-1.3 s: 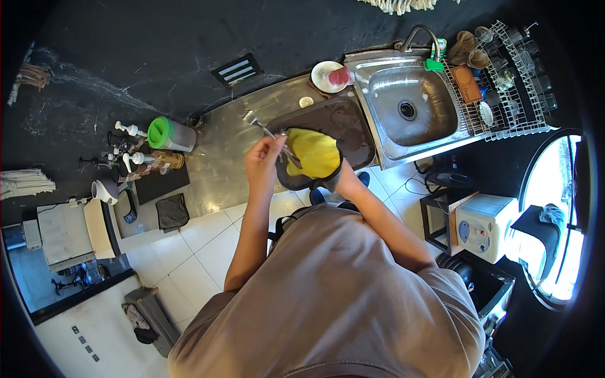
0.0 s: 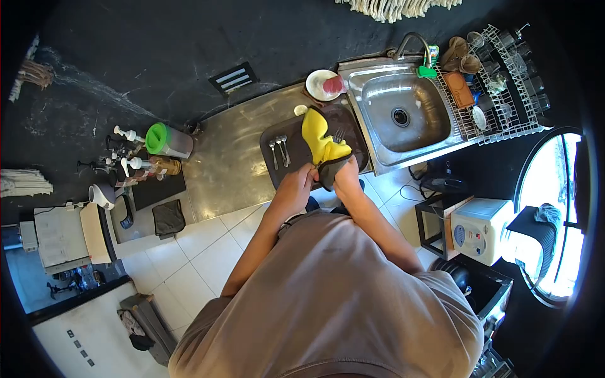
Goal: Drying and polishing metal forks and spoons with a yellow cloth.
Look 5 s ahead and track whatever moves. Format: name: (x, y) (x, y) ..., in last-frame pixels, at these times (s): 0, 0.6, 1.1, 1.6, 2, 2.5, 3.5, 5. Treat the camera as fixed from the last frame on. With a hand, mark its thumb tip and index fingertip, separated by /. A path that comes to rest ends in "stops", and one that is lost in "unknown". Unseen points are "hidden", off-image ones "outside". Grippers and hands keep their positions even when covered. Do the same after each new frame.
yellow and grey cloth: (323, 146) (342, 155) (332, 152) (346, 125) (314, 176) (311, 196) (404, 166) (219, 208)
metal fork: (330, 150) (322, 155) (313, 161) (294, 130) (324, 141) (296, 166) (298, 154) (292, 154)
left hand: (312, 172)/(313, 178) (318, 173)/(319, 175) (294, 178)/(291, 182) (281, 159)/(285, 168) (288, 180)/(295, 180) (300, 164)/(309, 168) (294, 143)/(292, 145) (200, 211)/(216, 198)
right hand: (329, 149)/(324, 148) (351, 138)/(338, 129) (345, 134)/(329, 125) (345, 144)/(339, 135) (325, 158)/(317, 161) (313, 187)/(305, 190) (415, 151)/(405, 151) (218, 196)/(215, 197)

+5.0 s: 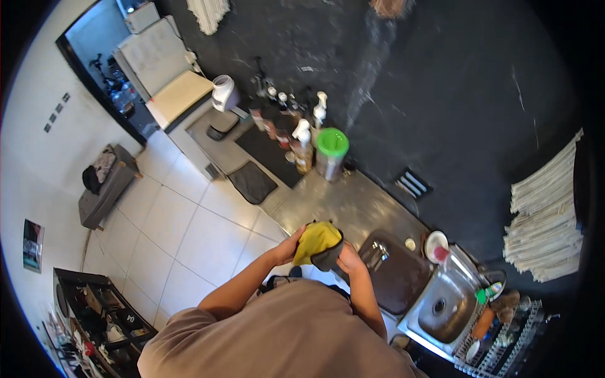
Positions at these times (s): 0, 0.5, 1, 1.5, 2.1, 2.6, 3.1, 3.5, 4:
yellow and grey cloth: (319, 245) (309, 237) (346, 294) (349, 336) (322, 348) (276, 370) outside outside outside
left hand: (308, 230)/(322, 235) (296, 231)/(298, 228) (345, 301)/(340, 295) (353, 346)/(349, 337) (322, 354)/(323, 345) (265, 372)/(264, 366) outside outside outside/(250, 377)
right hand: (331, 240)/(323, 234) (331, 239)/(323, 230) (363, 293)/(358, 290) (360, 337)/(351, 333) (334, 340)/(326, 336) (295, 364)/(287, 364) (281, 377)/(274, 375) outside outside

